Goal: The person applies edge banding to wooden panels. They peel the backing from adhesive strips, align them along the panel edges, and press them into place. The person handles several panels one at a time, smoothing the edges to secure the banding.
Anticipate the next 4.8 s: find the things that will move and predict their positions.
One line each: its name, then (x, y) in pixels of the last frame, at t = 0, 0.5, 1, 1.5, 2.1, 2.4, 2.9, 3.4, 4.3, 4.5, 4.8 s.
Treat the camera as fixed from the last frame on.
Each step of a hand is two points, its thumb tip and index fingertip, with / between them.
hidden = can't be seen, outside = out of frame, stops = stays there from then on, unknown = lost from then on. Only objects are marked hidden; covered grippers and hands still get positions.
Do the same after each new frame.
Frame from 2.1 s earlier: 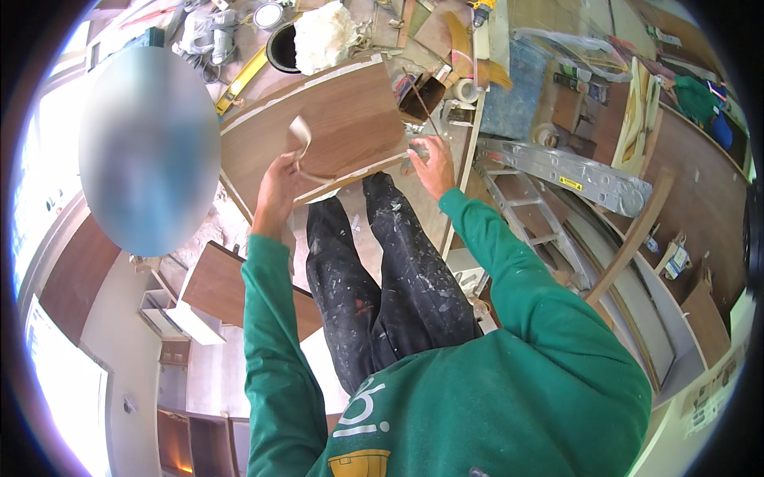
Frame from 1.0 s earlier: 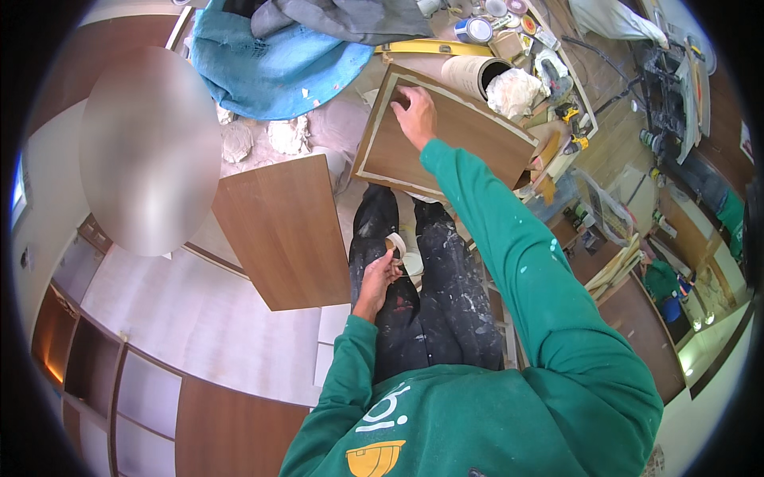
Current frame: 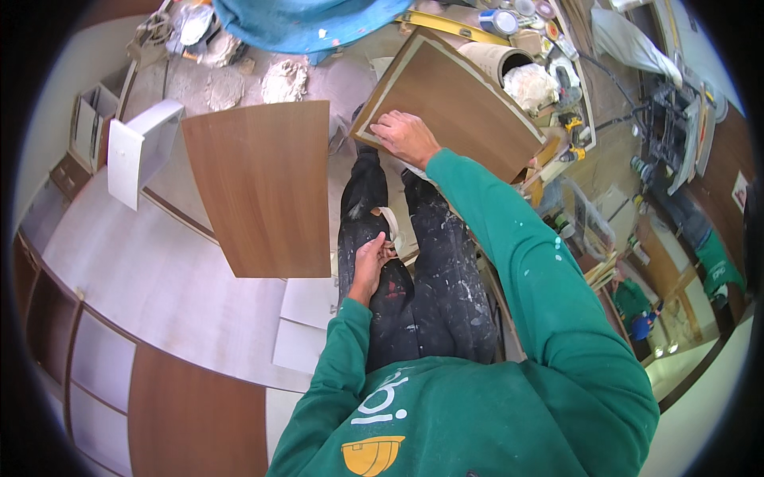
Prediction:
curled bunch of masking tape: (389, 225) (447, 167) hidden hidden hidden hidden hidden hidden hidden hidden (443, 146)
short masking tape strip: (387, 86) (387, 86) (387, 86) (387, 86) (387, 86) (387, 86) (387, 86) (387, 86) (378, 108) (376, 113) (422, 82)
left hand: (382, 233)/(391, 243) (453, 180)/(442, 166) (463, 151)/(462, 148) (461, 153)/(457, 146) (459, 155)/(457, 150) (457, 155)/(456, 148) (461, 155)/(455, 145) (461, 155)/(457, 149) (436, 152)/(434, 133) (462, 156)/(441, 137) (467, 159)/(421, 134)
right hand: (383, 137)/(383, 133) (375, 130)/(372, 128) (374, 128)/(368, 124) (374, 133)/(372, 126) (374, 135)/(378, 126) (372, 136)/(378, 126) (371, 140)/(379, 126) (372, 134)/(376, 126) (367, 136)/(364, 126) (387, 118)/(392, 111) (447, 92)/(453, 91)

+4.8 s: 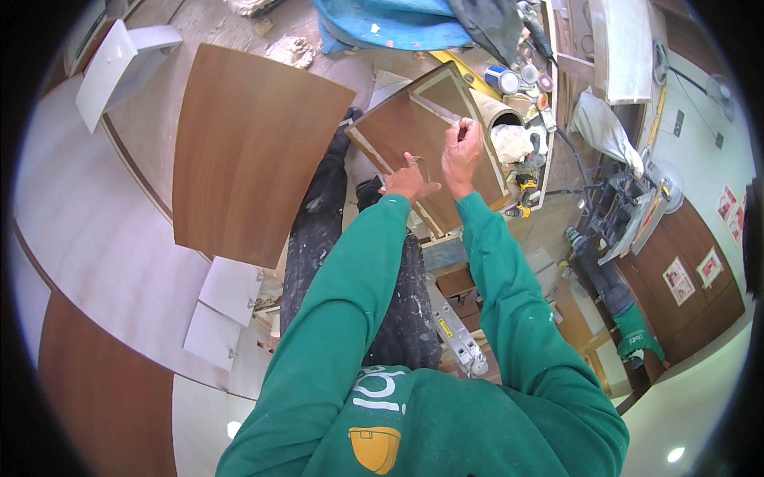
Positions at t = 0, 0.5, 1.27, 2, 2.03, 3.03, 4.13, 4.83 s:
curled bunch of masking tape: (421, 171) (416, 163) (428, 203) (444, 124) (446, 126) (436, 127) (438, 132) (439, 133)
short masking tape strip: (437, 110) (525, 139) hidden hidden hidden hidden hidden hidden
left hand: (440, 189)/(403, 154) (444, 175)/(400, 150) (427, 219)/(427, 185) (452, 132)/(437, 94) (456, 134)/(440, 95) (436, 140)/(434, 99) (437, 146)/(433, 102) (437, 146)/(434, 102)
right hand: (453, 126)/(458, 127) (519, 161)/(517, 162) (444, 263)/(450, 256) (430, 225)/(433, 223) stops

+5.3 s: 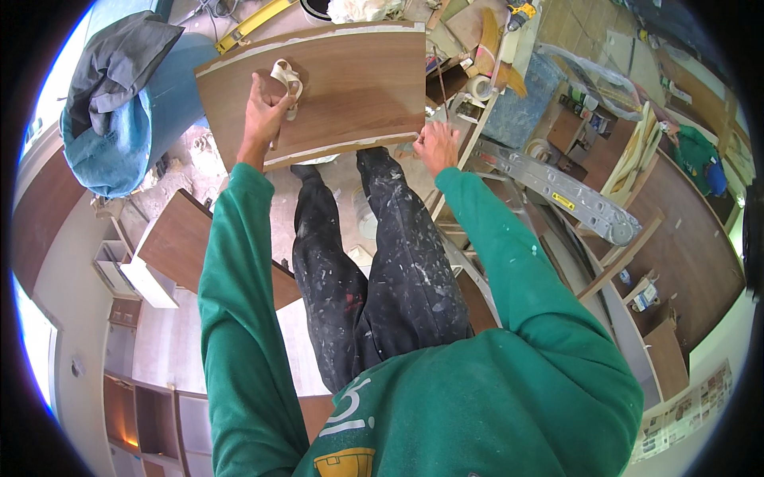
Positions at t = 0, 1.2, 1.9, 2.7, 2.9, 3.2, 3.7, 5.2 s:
curled bunch of masking tape: (286, 85) (290, 240) (257, 264) (285, 355) (288, 364) (270, 372) (299, 373) (262, 359)
long masking tape strip: (344, 147) (271, 223) (238, 265) (258, 283) (268, 254) (247, 266) (290, 236) (210, 314)
left hand: (294, 100)/(254, 79) (269, 246)/(285, 232) (246, 280)/(248, 253) (269, 394)/(249, 331) (269, 407)/(249, 339) (258, 426)/(228, 359) (286, 431)/(258, 352) (269, 387)/(253, 336)
right hand: (417, 142)/(424, 138) (308, 267)/(316, 260) (308, 311)/(307, 298) (410, 61)/(413, 59) (403, 44)/(408, 45) (399, 42)/(406, 44) (361, 48)/(366, 44) (224, 59)/(218, 44)

